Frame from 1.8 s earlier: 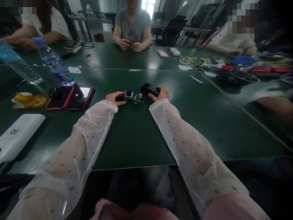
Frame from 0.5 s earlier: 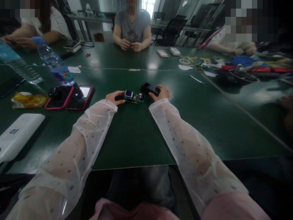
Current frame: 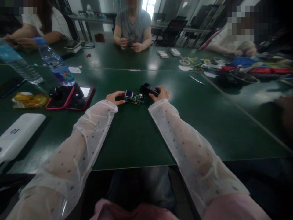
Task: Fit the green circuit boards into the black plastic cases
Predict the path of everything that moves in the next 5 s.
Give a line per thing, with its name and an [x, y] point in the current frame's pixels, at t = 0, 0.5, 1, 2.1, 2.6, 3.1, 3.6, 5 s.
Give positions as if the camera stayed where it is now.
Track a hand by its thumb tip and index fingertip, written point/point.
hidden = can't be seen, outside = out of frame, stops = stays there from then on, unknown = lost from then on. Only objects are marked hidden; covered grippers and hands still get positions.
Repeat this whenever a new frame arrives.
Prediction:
black plastic case: [150, 90] [136, 93] [136, 98] [135, 100] [135, 100] [135, 97] [137, 96] [157, 90]
right hand: [150, 95]/[155, 88] [138, 100]/[140, 89] [137, 106]/[139, 95] [137, 102]/[139, 95] [137, 101]/[140, 96] [138, 95]/[139, 95] [136, 101]/[140, 93] [159, 88]/[163, 87]

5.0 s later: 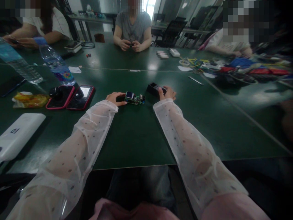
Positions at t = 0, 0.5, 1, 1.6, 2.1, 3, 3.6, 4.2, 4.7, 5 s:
black plastic case: [157, 90] [157, 91] [156, 86] [137, 96] [136, 100] [136, 102] [136, 98] [137, 98] [150, 86] [159, 87]
left hand: [126, 104]/[126, 95] [127, 104]/[126, 96] [126, 104]/[126, 96] [127, 104]/[124, 94] [127, 96]/[127, 94] [128, 99]/[128, 96] [128, 104]/[126, 95] stops
right hand: [159, 88]/[163, 87] [156, 96]/[162, 87] [154, 92]/[161, 84] [140, 103]/[141, 91] [139, 108]/[140, 96] [138, 103]/[141, 96] [138, 98]/[141, 97] [137, 105]/[139, 94] [150, 91]/[156, 85] [158, 92]/[165, 86]

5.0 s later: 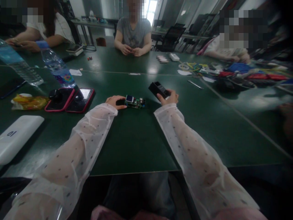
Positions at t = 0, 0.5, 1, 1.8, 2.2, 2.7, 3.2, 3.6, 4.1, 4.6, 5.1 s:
black plastic case: [159, 90] [157, 95] [157, 95] [150, 89] [139, 98] [136, 101] [135, 103] stops
right hand: [158, 95]/[165, 90] [166, 91]/[175, 84] [162, 91]/[177, 82] [148, 98]/[155, 87] [140, 105]/[142, 93] [138, 109]/[136, 97] [138, 104]/[139, 97] [137, 106]/[139, 98] [137, 107]/[140, 99] stops

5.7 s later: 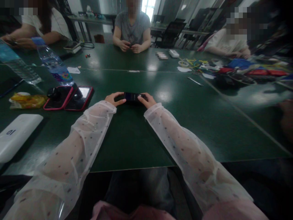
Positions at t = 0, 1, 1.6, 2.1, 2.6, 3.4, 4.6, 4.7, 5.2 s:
black plastic case: [135, 98] [149, 87] [153, 92] [153, 92] [153, 92] [135, 99] stops
right hand: [137, 98]/[138, 96] [148, 92]/[154, 86] [152, 94]/[160, 89] [152, 94]/[159, 89] [152, 97]/[160, 90] [137, 105]/[138, 95] [137, 99]/[138, 96] [137, 99]/[138, 96] [135, 103]/[137, 93]

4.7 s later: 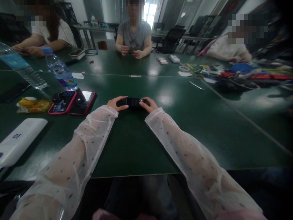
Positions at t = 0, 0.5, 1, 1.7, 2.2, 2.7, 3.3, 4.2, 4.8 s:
black plastic case: [136, 102] [136, 102] [150, 92] [152, 97] [152, 98] [137, 100] [137, 104] [137, 106] [136, 107]
right hand: [139, 103]/[140, 101] [137, 108]/[139, 98] [149, 98]/[155, 91] [152, 103]/[158, 94] [153, 103]/[158, 96] [139, 106]/[141, 96] [137, 111]/[139, 100] [138, 108]/[140, 102] [138, 109]/[140, 103]

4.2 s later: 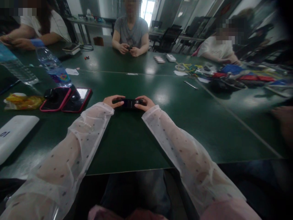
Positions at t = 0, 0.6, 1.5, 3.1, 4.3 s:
black plastic case: [133, 104] [133, 104] [133, 100] [148, 96] [133, 100]
right hand: [134, 106]/[136, 100] [135, 106]/[136, 100] [134, 106]/[136, 97] [148, 101]/[154, 92] [137, 106]/[137, 95]

